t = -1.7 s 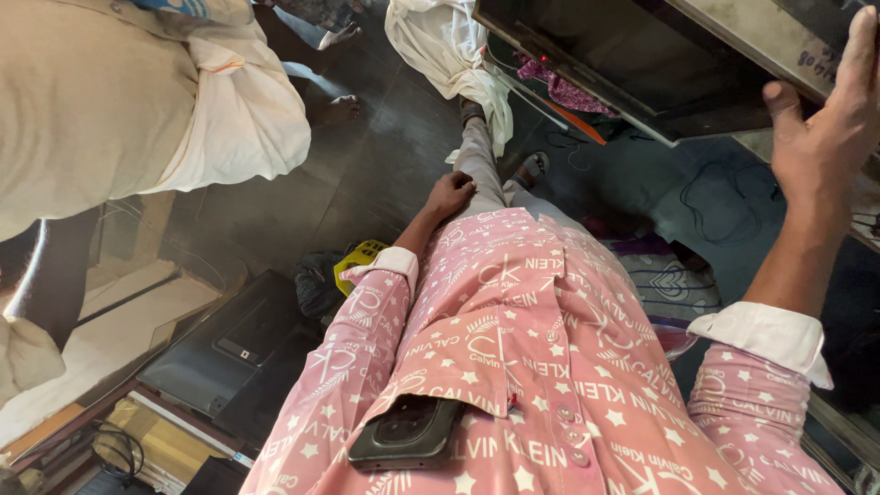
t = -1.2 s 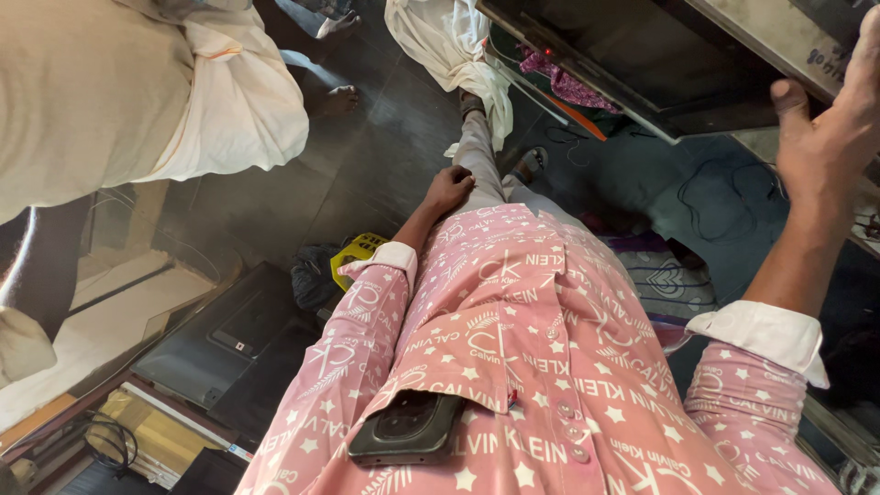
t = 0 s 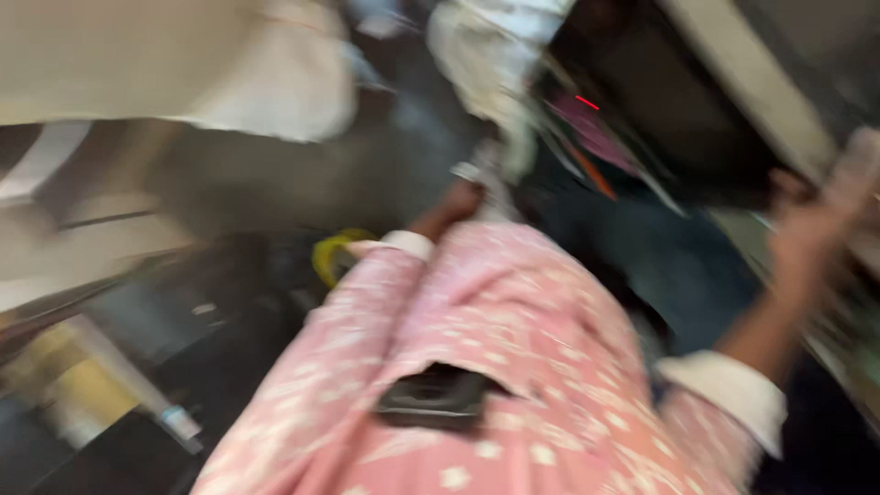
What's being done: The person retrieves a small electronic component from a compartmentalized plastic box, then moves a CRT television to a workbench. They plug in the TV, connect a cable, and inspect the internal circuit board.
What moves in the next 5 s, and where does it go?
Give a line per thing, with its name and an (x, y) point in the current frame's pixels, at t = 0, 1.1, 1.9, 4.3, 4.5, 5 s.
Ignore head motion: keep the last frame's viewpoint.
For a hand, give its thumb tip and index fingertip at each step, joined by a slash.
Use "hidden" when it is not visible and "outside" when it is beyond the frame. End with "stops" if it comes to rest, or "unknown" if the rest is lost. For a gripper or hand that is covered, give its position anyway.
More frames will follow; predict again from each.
dark CRT television: (729, 76) (729, 76) (718, 89) (722, 112) (725, 104) (743, 95)
white power plug with cord: hidden hidden hidden (680, 295) (785, 264) outside
left hand: (499, 182)/(499, 179) (546, 153)/(547, 155) outside outside outside (618, 24)/(597, 26)
right hand: (776, 185)/(863, 149) (765, 180)/(858, 144) (753, 185)/(841, 152) (654, 284)/(658, 286) (743, 251)/(745, 253) (863, 230)/outside

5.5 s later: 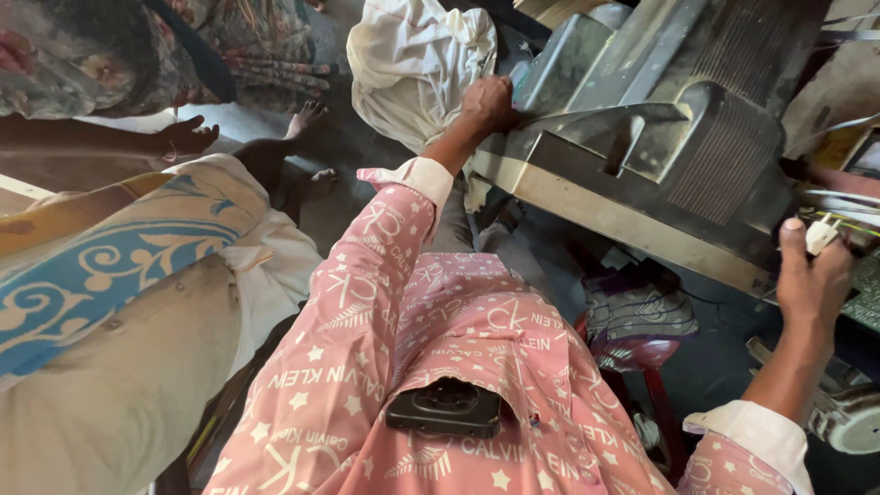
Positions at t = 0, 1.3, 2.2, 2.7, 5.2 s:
dark CRT television: (653, 144) (655, 141) (665, 144) (469, 194) (412, 66)
white power plug with cord: (821, 235) (809, 204) (780, 248) (594, 277) (445, 132)
left hand: (533, 115)/(508, 91) (440, 148)/(440, 145) (580, 151)/(523, 138) (352, 235)/(307, 238) unknown
right hand: (791, 233)/(804, 237) (781, 204)/(783, 190) (746, 240)/(745, 242) (563, 273)/(585, 287) (435, 112)/(439, 125)

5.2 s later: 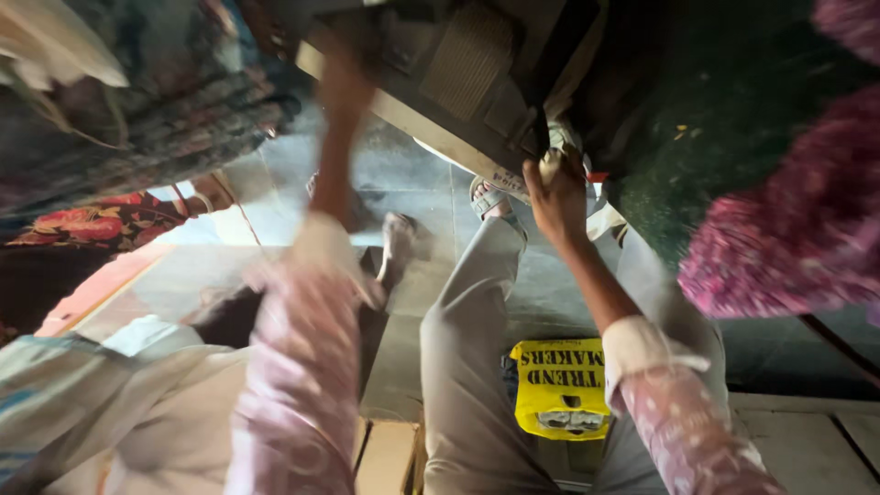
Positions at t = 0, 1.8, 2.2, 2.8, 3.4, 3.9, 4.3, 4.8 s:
dark CRT television: (454, 76) (437, 99) (434, 87) (481, 41) stops
thin grey cable with red tip: hidden (596, 169) (596, 169) (596, 169) (671, 334) (618, 323) (756, 362) outside

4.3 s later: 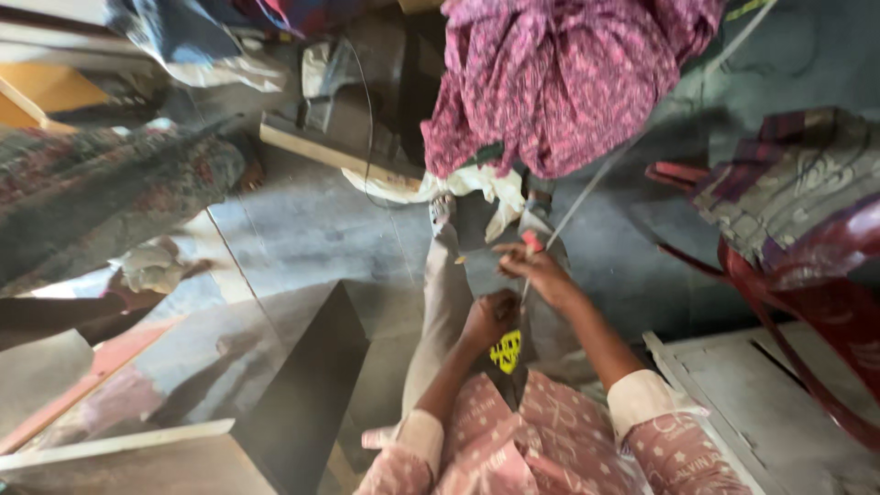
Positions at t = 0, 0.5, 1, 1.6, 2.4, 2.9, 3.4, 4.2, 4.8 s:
thin grey cable with red tip: (543, 247) (647, 199) hidden hidden hidden hidden hidden hidden hidden
red plastic chair: (811, 296) (811, 296) (811, 296) (811, 296) (804, 259) (778, 268) (751, 280) (737, 273) (779, 188)
grey and purple patterned cloth: (791, 186) (791, 186) (791, 186) (791, 186) (791, 186) (791, 186) (807, 188) (792, 162) (861, 156)
left hand: (515, 306)/(515, 296) (438, 284)/(442, 276) (418, 261)/(420, 255) (510, 233)/(509, 224) (647, 241)/(642, 232) (806, 231)/(785, 229) (801, 245)/(851, 206) (776, 185)/(787, 180) (826, 232)/(860, 208)
right hand: (505, 257)/(497, 247) (647, 160)/(663, 153) (611, 266)/(612, 265) outside outside (857, 411)/(856, 383) (800, 416)/(796, 386) (727, 407)/(715, 390) (783, 302)/(785, 285)

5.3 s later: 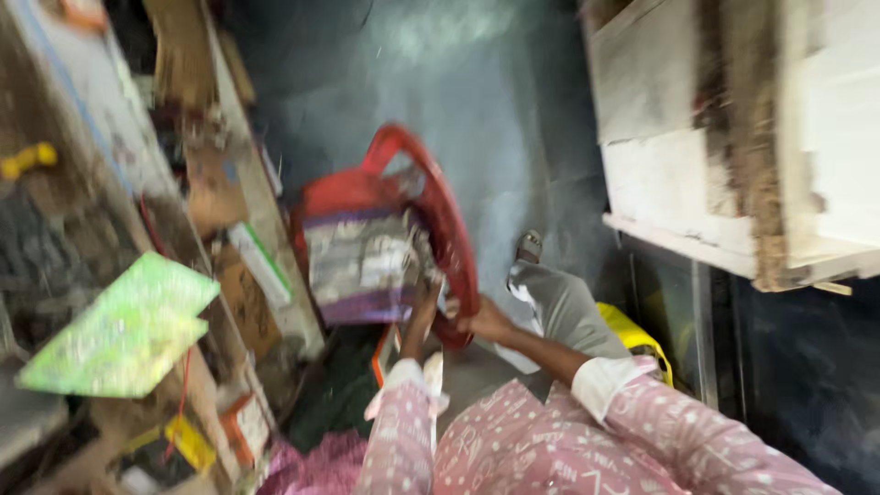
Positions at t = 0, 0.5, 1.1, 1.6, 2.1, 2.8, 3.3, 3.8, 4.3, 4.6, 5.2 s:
red plastic chair: (406, 227) (363, 202) (363, 202) hidden hidden hidden hidden hidden hidden hidden hidden
grey and purple patterned cloth: (360, 264) (396, 234) hidden hidden hidden hidden hidden hidden hidden hidden hidden
left hand: (443, 265)/(429, 257) (407, 169)/(391, 161) (478, 43)/(468, 34) outside outside outside outside outside outside outside unknown
right hand: (451, 325)/(442, 299) (545, 243)/(534, 219) (571, 62)/(567, 60) outside outside outside unknown

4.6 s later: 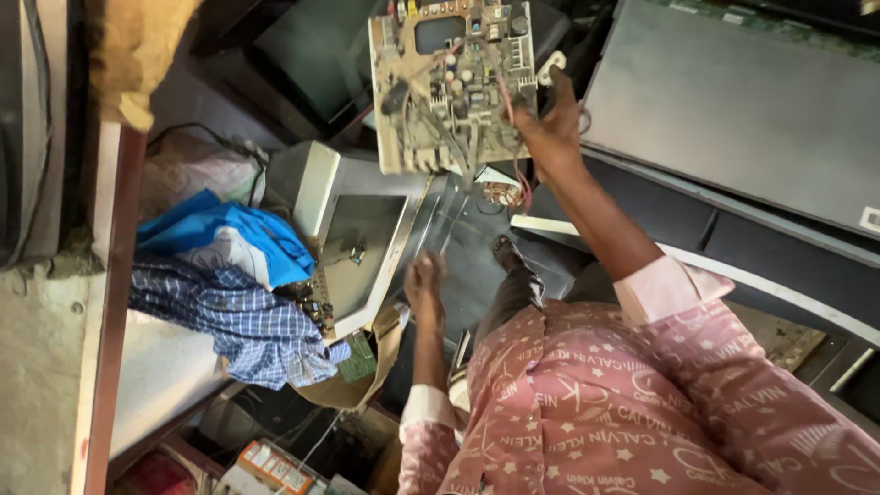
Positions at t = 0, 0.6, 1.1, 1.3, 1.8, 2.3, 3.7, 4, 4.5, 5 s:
dusty TV circuit board: (454, 85) (423, 171) (447, 201) (475, 225) (478, 254) (452, 272) (439, 275) (443, 267) (439, 260) (460, 249)
left hand: (424, 260)/(424, 251) (395, 247)/(396, 230) (434, 301)/(397, 261) (468, 326)/(409, 283) (467, 338)/(418, 300) (450, 361)/(401, 318) (434, 354)/(397, 316) (424, 343)/(393, 302) (416, 335)/(402, 306) (417, 302)/(395, 276)
right hand: (508, 108)/(550, 57) (514, 217)/(547, 123) (533, 240)/(589, 150) (547, 246)/(606, 167) (554, 274)/(622, 198) (540, 292)/(614, 207) (549, 300)/(602, 203) (560, 298)/(593, 205) (553, 295)/(595, 197) (583, 363)/(604, 313)

